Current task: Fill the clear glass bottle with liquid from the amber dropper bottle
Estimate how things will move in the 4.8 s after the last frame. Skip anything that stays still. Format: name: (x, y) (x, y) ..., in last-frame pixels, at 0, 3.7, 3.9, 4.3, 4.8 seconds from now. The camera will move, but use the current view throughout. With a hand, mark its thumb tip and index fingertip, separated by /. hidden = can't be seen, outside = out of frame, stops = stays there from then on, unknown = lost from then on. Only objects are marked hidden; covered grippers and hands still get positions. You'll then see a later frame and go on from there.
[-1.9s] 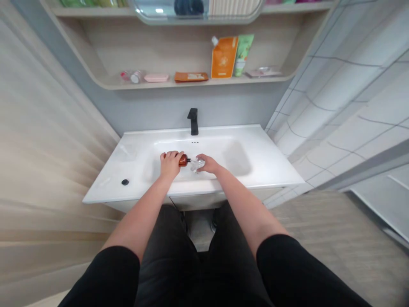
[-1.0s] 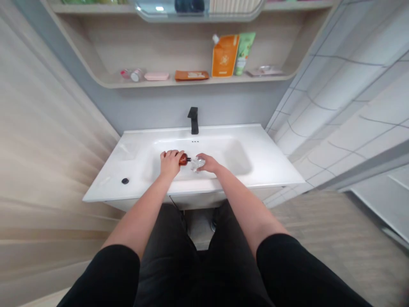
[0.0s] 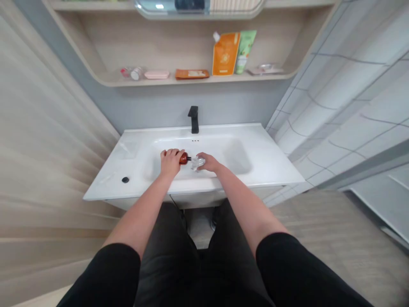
amber bottle: (181, 158) (121, 160) stops
clear square bottle: (198, 162) (201, 158) (201, 157) (201, 156) (211, 192)
white pump top with tube: (105, 179) (98, 180) (100, 182) (78, 214) (148, 215)
left hand: (179, 160)/(185, 151) (105, 183)/(102, 176) (107, 183)/(102, 181) (88, 210)/(85, 208) (160, 204)/(156, 191)
right hand: (198, 171)/(196, 157) (200, 164)/(204, 152) (200, 163)/(204, 152) (200, 162)/(206, 150) (209, 201)/(216, 181)

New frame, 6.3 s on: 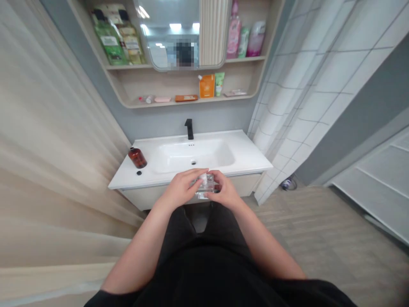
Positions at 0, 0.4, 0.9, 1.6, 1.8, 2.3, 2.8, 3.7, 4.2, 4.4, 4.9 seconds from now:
clear square bottle: (205, 186) (204, 187) (205, 189) (205, 189) (205, 190) (206, 197) (206, 201) (241, 152) (241, 141) stops
white pump top with tube: (203, 178) (202, 179) (202, 181) (202, 180) (201, 180) (201, 185) (202, 188) (243, 147) (243, 135) stops
left hand: (200, 181)/(210, 170) (201, 184)/(211, 172) (200, 183)/(211, 172) (201, 184)/(211, 172) (202, 186)/(208, 172) (207, 191)/(205, 172) (204, 194)/(205, 174) (176, 168)/(173, 161) (177, 169)/(174, 168) (176, 169)/(174, 167) (132, 135)/(130, 134)
right hand: (204, 194)/(206, 176) (203, 196)/(206, 176) (204, 196)/(205, 176) (204, 197)/(204, 176) (204, 198)/(205, 177) (207, 206)/(203, 180) (210, 209)/(202, 184) (235, 152)/(245, 147) (236, 139)/(242, 135) (234, 139)/(241, 133) (194, 166)/(195, 165)

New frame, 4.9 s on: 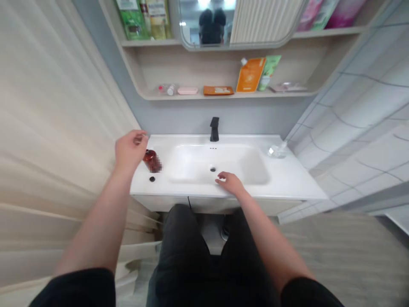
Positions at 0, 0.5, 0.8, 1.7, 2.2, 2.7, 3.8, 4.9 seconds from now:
clear bottle: hidden hidden (151, 129) (216, 181) (214, 179) (215, 179) (215, 181) (218, 175)
white pump top with tube: hidden hidden (147, 124) (216, 173) (214, 172) (213, 173) (210, 167) hidden
left hand: (147, 138)/(145, 135) (167, 135)/(156, 141) (154, 126)/(148, 128) (221, 177)/(219, 172) (222, 182)/(214, 170) (222, 181)/(214, 168) (216, 168)/(210, 169) (139, 182)/(134, 184)
right hand: (217, 180)/(217, 178) (220, 178)/(219, 177) (219, 178)/(219, 176) (215, 188)/(218, 177) (212, 188)/(215, 176) (212, 189)/(215, 175) (212, 189)/(216, 176) (214, 184)/(217, 172)

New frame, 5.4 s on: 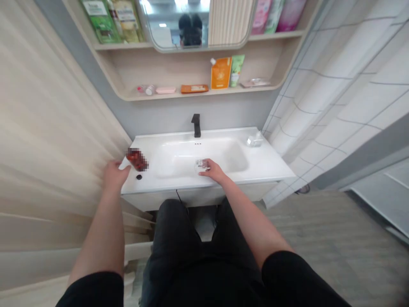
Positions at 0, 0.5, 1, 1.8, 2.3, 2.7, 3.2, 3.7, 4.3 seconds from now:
amber bottle: (137, 159) (140, 158) (178, 158) (187, 162) (187, 161) (186, 161) (185, 160) stops
left hand: (130, 167)/(122, 164) (147, 157)/(134, 155) (184, 160)/(176, 151) (191, 166)/(187, 157) (189, 164)/(187, 155) (187, 165)/(189, 155) (186, 164)/(191, 154) stops

